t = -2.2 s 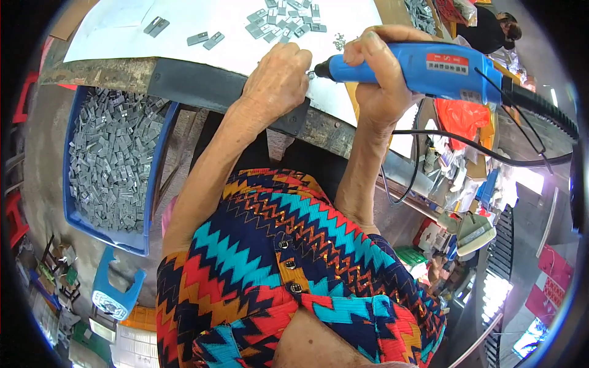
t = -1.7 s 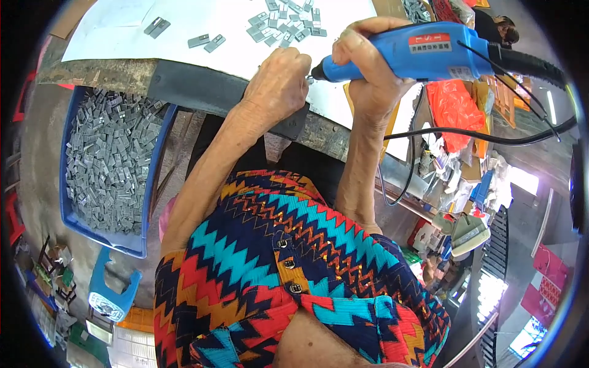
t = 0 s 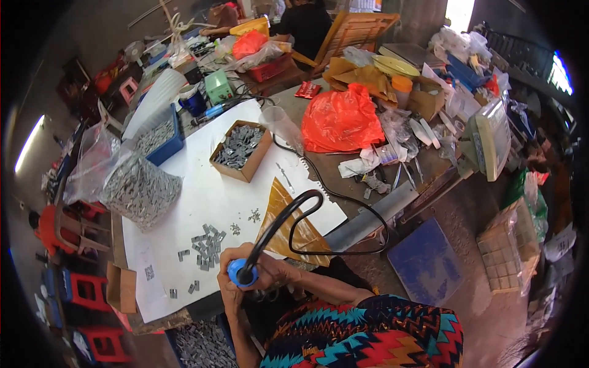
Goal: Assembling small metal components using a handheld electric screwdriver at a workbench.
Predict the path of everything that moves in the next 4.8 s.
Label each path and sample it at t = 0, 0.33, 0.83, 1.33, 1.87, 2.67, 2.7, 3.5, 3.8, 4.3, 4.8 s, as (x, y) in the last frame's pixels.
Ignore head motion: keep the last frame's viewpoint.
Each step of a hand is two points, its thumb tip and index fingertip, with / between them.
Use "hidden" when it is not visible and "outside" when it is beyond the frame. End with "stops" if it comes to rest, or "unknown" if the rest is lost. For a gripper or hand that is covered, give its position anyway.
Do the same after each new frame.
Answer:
blue electric screwdriver: (242, 272) (243, 282) (279, 233) (267, 205) (247, 190) (250, 232) stops
small grey metal plate: hidden hidden (231, 270) (192, 287) (182, 290) stops
left hand: (249, 268)/(239, 260) (245, 267)/(239, 260) (227, 273)/(228, 268) (191, 290)/(190, 284) (184, 290)/(183, 284) (243, 257)/(238, 254) (244, 256)/(239, 254) (241, 257)/(241, 257) (241, 258)/(242, 257) (242, 259)/(243, 257) (244, 261)/(244, 257)
right hand: (232, 288)/(227, 272) (237, 298)/(231, 279) (248, 252)/(250, 235) (244, 211)/(243, 195) (227, 194)/(230, 184) (241, 227)/(231, 212) (241, 228)/(230, 214) (240, 236)/(229, 218) (240, 235)/(230, 219) (240, 232)/(231, 216) (236, 230)/(230, 217)

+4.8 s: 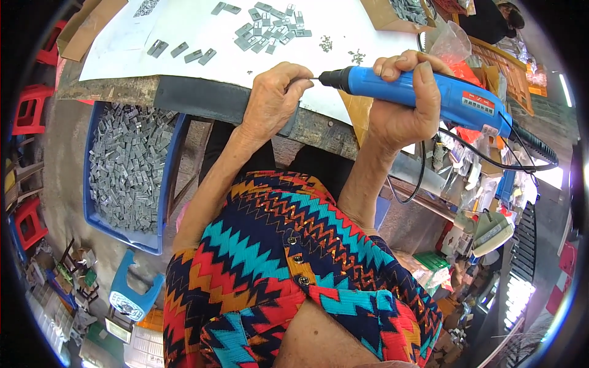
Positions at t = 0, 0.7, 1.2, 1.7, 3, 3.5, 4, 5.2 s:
blue electric screwdriver: (425, 93) (424, 91) (423, 96) (424, 100) (373, 36) (365, 33) (364, 31) (419, 83)
small grey metal plate: hidden hidden hidden (281, 58) (295, 76) (296, 75) (294, 78) hidden
left hand: (309, 84)/(310, 79) (276, 66)/(274, 53) (278, 71)/(277, 58) (280, 70)/(273, 62) (287, 78)/(286, 72) (287, 77)/(286, 72) (287, 79)/(285, 76) (291, 81)/(288, 75)
right hand: (423, 73)/(429, 55) (424, 72)/(428, 54) (424, 78)/(428, 58) (419, 80)/(429, 64) (322, 20)/(334, 7) (309, 18)/(320, 9) (312, 36)/(289, 30) (409, 66)/(424, 41)

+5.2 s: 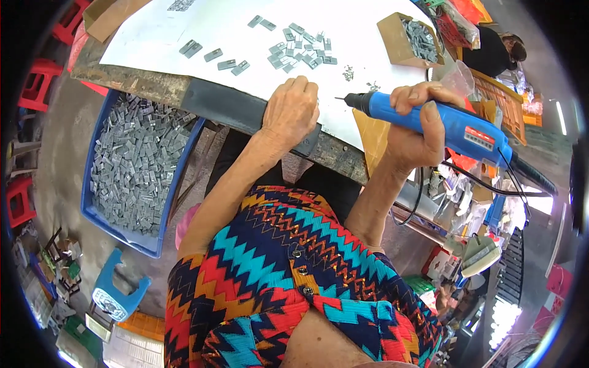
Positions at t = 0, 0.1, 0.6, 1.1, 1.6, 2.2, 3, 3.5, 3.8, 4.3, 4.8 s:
blue electric screwdriver: (433, 122) (432, 125) (442, 112) (432, 80) (434, 87) (436, 115) (435, 117) (433, 116) (432, 114) (425, 118) (424, 119)
small grey metal plate: hidden hidden (236, 59) (223, 46) stops
left hand: (312, 104)/(311, 98) (305, 101)/(302, 96) (233, 68)/(230, 63) (217, 60)/(217, 52) (218, 58)/(220, 48) (325, 100)/(327, 87) (324, 100)/(324, 95) (325, 103)/(325, 96) (324, 103)/(324, 96) (287, 80)/(289, 70) (291, 90)/(295, 77)
right hand: (427, 108)/(441, 88) (426, 111)/(438, 94) (426, 84)/(440, 82) (415, 56)/(424, 55) (422, 63)/(430, 62) (426, 90)/(437, 78) (431, 96)/(437, 81) (430, 95)/(434, 81) (426, 90)/(436, 80) (421, 96)/(425, 81) (416, 94)/(423, 85)

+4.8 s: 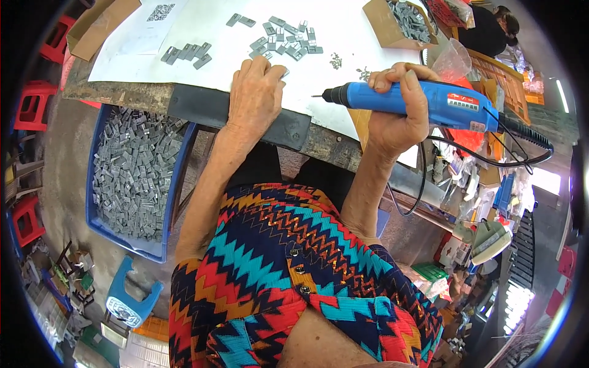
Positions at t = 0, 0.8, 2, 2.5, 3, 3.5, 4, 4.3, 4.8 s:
blue electric screwdriver: (417, 101) (394, 68) (379, 55) (375, 52) (371, 55) (378, 82) (412, 155) (435, 102) (427, 63)
small grey metal plate: (283, 73) (296, 87) (298, 87) (297, 88) (297, 88) (288, 91) (301, 96) stops
left hand: (278, 84)/(281, 71) (286, 89)/(288, 83) (289, 88)/(288, 82) (287, 90)/(288, 84) (293, 90)/(290, 86) (294, 92)/(290, 87) (297, 98)/(294, 94) stops
right hand: (405, 75)/(412, 65) (358, 43)/(363, 36) (332, 40)/(341, 27) (321, 49)/(306, 41) (315, 52)/(325, 34) (317, 73)/(343, 54) (356, 157)/(389, 115) (420, 80)/(433, 65) (412, 39)/(421, 40)

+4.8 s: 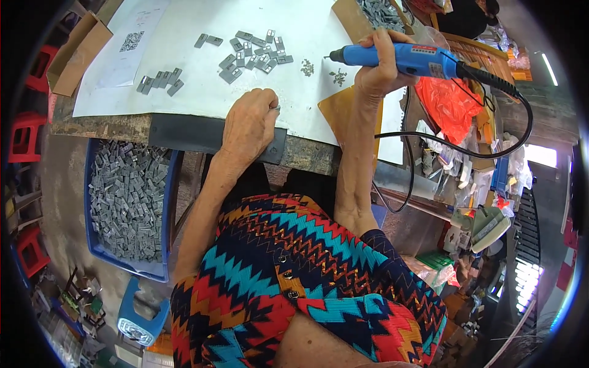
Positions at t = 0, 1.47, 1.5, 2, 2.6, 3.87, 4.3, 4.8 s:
blue electric screwdriver: (399, 58) (373, 106) (373, 106) (378, 104) (377, 101) (381, 107) stops
small grey metal plate: (277, 109) hidden hidden hidden hidden hidden hidden (248, 87)
left hand: (273, 113)/(271, 107) (273, 102)/(263, 96) (273, 102)/(263, 97) (269, 101)/(263, 101) (270, 105)/(268, 101) (237, 87)/(238, 72) (238, 86)/(238, 72) (246, 84)/(244, 76)
right hand: (380, 35)/(390, 35) (362, 85)/(377, 56) (361, 85)/(377, 55) (366, 85)/(378, 55) (361, 78)/(371, 53) (368, 82)/(380, 63) (364, 82)/(374, 63) (361, 83)/(371, 66)

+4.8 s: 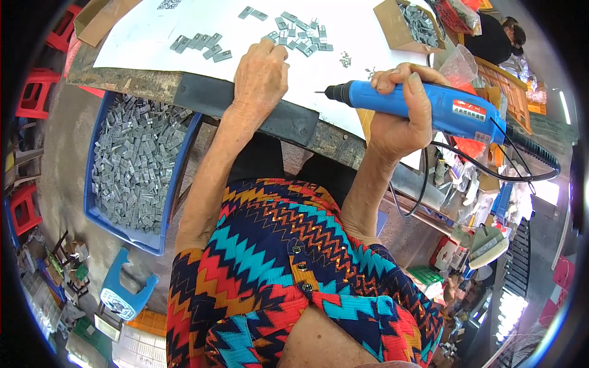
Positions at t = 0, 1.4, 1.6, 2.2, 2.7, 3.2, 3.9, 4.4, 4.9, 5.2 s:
small grey metal plate: (286, 66) (301, 72) stops
left hand: (285, 63)/(284, 54) (284, 72)/(284, 66) (285, 72)/(284, 64) (280, 70)/(278, 68) (277, 71)/(275, 67) (280, 66)/(282, 63) (296, 67)/(295, 66) (299, 67)/(298, 63) stops
right hand: (410, 79)/(420, 67) (415, 86)/(425, 73) (414, 86)/(424, 72) (415, 91)/(427, 78) (414, 91)/(425, 79) unknown

